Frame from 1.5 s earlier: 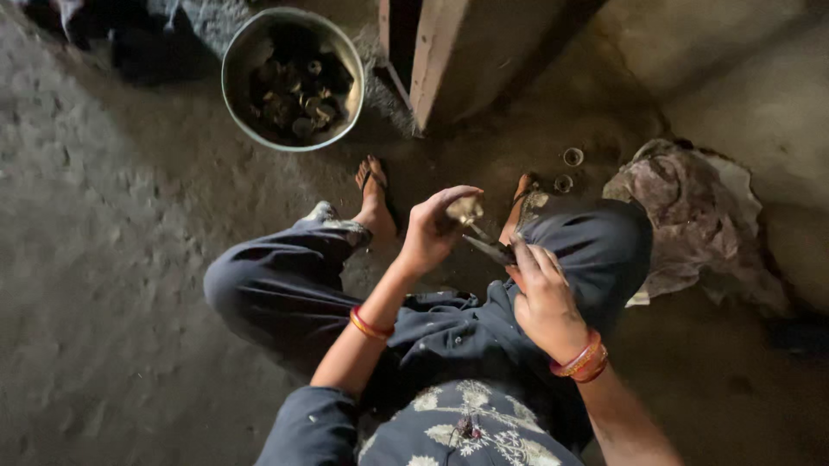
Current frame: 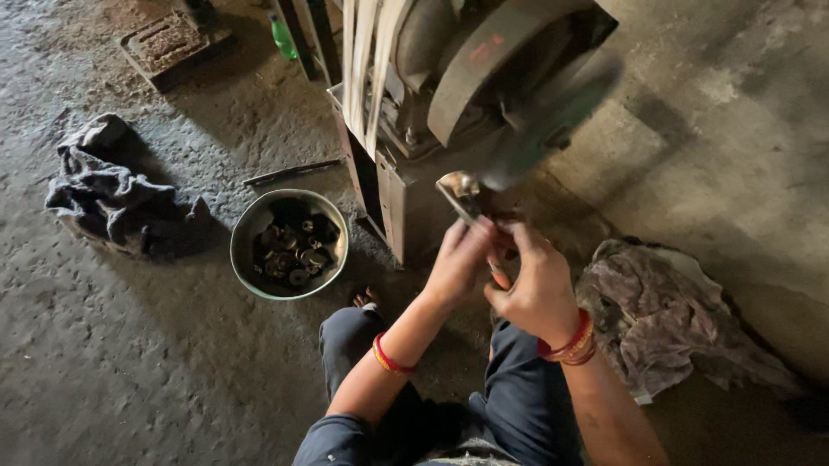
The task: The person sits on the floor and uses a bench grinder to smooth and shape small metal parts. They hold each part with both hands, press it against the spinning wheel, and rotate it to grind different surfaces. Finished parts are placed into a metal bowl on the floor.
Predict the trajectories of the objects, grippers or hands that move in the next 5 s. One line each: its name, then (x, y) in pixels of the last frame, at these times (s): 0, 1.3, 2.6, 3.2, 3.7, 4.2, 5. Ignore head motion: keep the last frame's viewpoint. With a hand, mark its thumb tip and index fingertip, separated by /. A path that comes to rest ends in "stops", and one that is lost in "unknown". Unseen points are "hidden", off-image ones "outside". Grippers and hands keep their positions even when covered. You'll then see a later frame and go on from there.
bell-shaped brass part: (457, 188) (449, 174) (452, 177) (457, 178) (454, 177) (428, 292) (434, 337)
orange-handled pliers: (482, 230) (478, 221) (480, 224) (484, 225) (482, 225) (464, 337) (471, 376)
left hand: (487, 222)/(504, 226) (494, 230)/(504, 228) (495, 235)/(504, 226) (505, 233)/(507, 231) (499, 237)/(503, 235) (479, 375)/(505, 328) (411, 369)/(446, 297)
right hand: (490, 276)/(498, 224) (482, 268)/(487, 225) (484, 270)/(490, 228) (488, 271)/(495, 228) (481, 269)/(493, 224) (480, 361)/(482, 323) (520, 437)/(463, 376)

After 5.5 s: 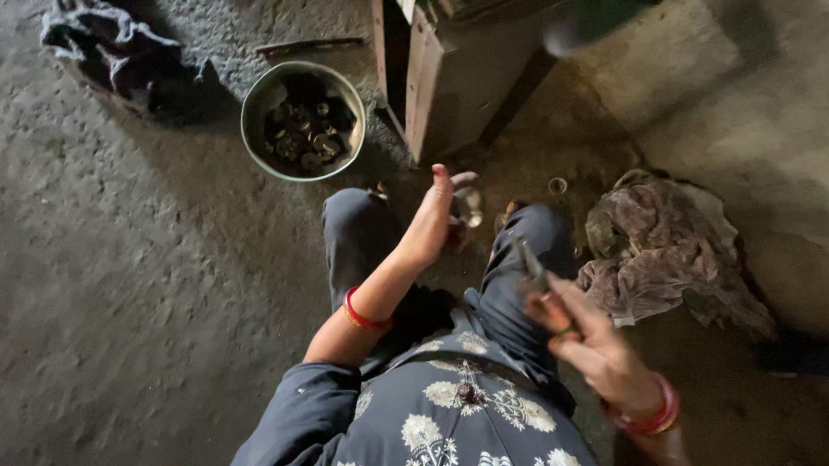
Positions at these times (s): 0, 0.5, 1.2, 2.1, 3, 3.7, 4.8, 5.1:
bell-shaped brass part: (466, 207) (477, 239) (480, 244) (481, 214) (539, 98) (545, 91) (547, 102) (550, 100)
orange-handled pliers: (541, 287) (550, 263) (551, 268) (564, 244) (589, 134) (593, 129) (585, 142) (583, 143)
left hand: (432, 171)/(478, 181) (476, 181)/(489, 232) (483, 192)/(508, 255) (468, 181)/(493, 206) (576, 144)/(591, 145) (583, 136)/(597, 130) (597, 140)/(593, 153) (598, 138)/(590, 152)
right hand: (554, 343)/(529, 277) (585, 301)/(563, 248) (562, 295)/(550, 251) (574, 245)/(585, 211) (621, 150)/(634, 130) (622, 149)/(636, 126) (596, 168)/(611, 150) (592, 161)/(608, 151)

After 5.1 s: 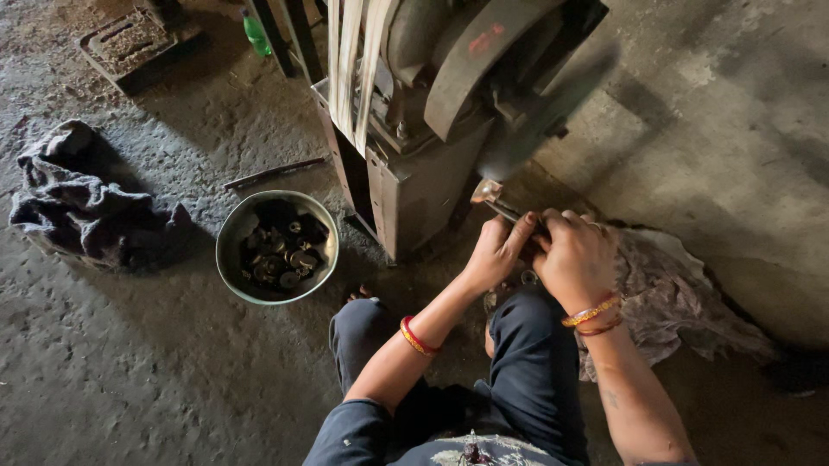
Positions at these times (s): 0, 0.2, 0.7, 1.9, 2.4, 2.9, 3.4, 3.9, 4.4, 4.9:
left hand: (532, 217)/(531, 226) (530, 215)/(532, 223) (532, 219)/(533, 229) (523, 206)/(538, 206) (524, 212)/(539, 210) (528, 224)/(535, 223) (534, 225)/(545, 223) stops
right hand: (534, 235)/(544, 225) (534, 237)/(545, 228) (534, 243)/(547, 229) (552, 214)/(557, 208) (550, 223)/(558, 216) (552, 231)/(558, 217) (545, 239)/(558, 228) (547, 237)/(558, 222) stops

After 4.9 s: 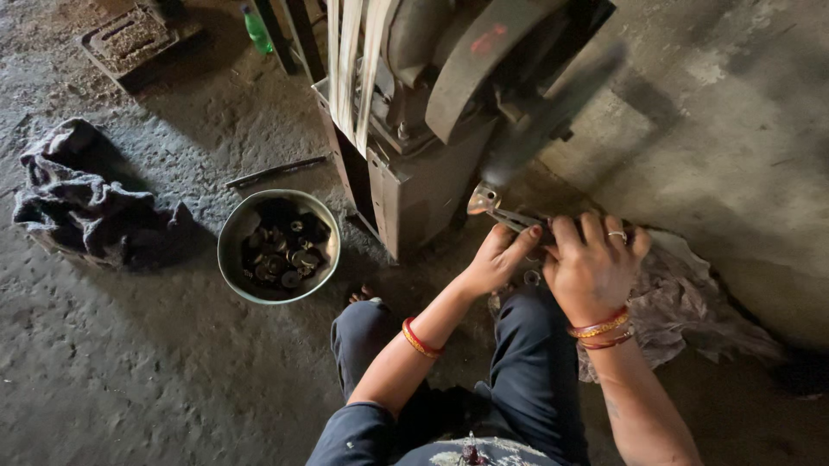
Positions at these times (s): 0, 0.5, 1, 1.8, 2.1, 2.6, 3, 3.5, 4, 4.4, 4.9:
bell-shaped brass part: (483, 199) (492, 197) (487, 262) (486, 245) (487, 248) (480, 249) (473, 250) (466, 269) (466, 258) (451, 242) (462, 215)
orange-handled pliers: (527, 224) (528, 226) (548, 274) (542, 291) (516, 295) (501, 293) (498, 289) (491, 289) (480, 289) (477, 267) hidden
left hand: (534, 232)/(546, 228) (539, 229)/(549, 228) (491, 313)/(528, 254) (494, 271)/(486, 227) (503, 266)/(477, 229) (492, 258)/(474, 231) (480, 262)/(468, 232) (460, 280)/(464, 246) (458, 298)/(474, 252) (478, 252)/(479, 235) (468, 217)/(455, 199)
right hand: (553, 242)/(560, 225) (547, 246)/(560, 229) (577, 267)/(585, 264) (524, 306)/(521, 303) (500, 327)/(493, 324) (487, 314)/(475, 311) (489, 308)/(477, 298) (489, 316)/(482, 318) (499, 300)/(476, 298) (481, 301)/(467, 280) (449, 245)/(448, 215)

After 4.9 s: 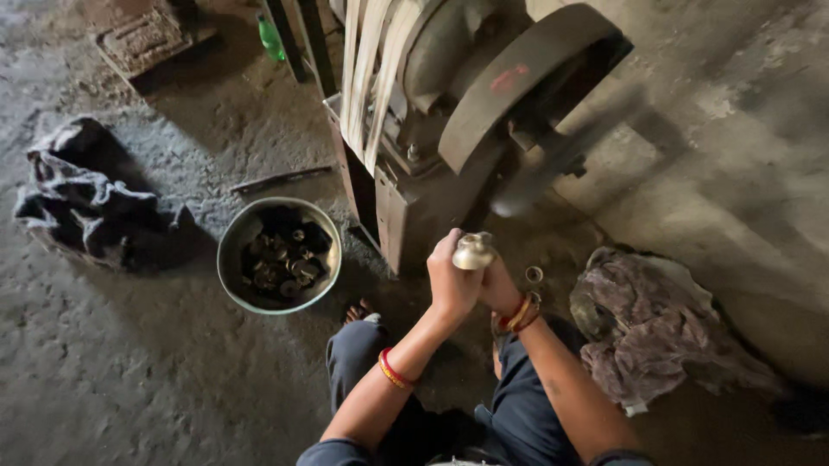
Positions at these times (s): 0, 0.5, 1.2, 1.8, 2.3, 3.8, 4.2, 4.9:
bell-shaped brass part: (473, 251) (470, 233) (478, 235) (467, 244) (464, 230) (472, 226) (478, 227) (471, 227)
left hand: (479, 255)/(467, 237) (486, 233)/(473, 223) (485, 238)/(473, 213) (477, 254)/(479, 226) (485, 243)/(476, 254) (484, 231)/(481, 226) (485, 235)/(488, 221) (481, 234)/(482, 225)
right hand: (458, 278)/(458, 248) (466, 260)/(468, 230) (459, 266)/(464, 238) (452, 256)/(461, 239) (455, 268)/(468, 247) (454, 264)/(464, 246) (454, 265)/(457, 252) (452, 261)/(456, 243)

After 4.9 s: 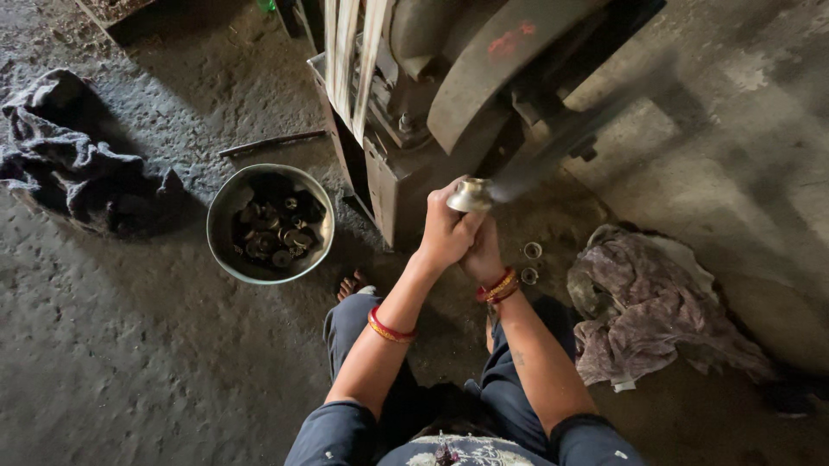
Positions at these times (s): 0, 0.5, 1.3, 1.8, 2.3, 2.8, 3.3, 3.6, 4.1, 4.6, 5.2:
left hand: (481, 204)/(482, 194) (477, 206)/(480, 198) (487, 210)/(487, 213) (486, 208)/(484, 209) (481, 206)/(479, 211) (487, 207)/(485, 212) (489, 211)/(486, 214) (484, 212)/(484, 212) stops
right hand: (449, 231)/(454, 213) (451, 223)/(467, 218) (457, 238)/(466, 237) (454, 237)/(463, 231) (455, 227)/(470, 218) (458, 235)/(470, 220) (456, 244)/(465, 238) (451, 254)/(459, 238) (454, 261)/(458, 235) (453, 264)/(465, 227) (453, 258)/(454, 242)

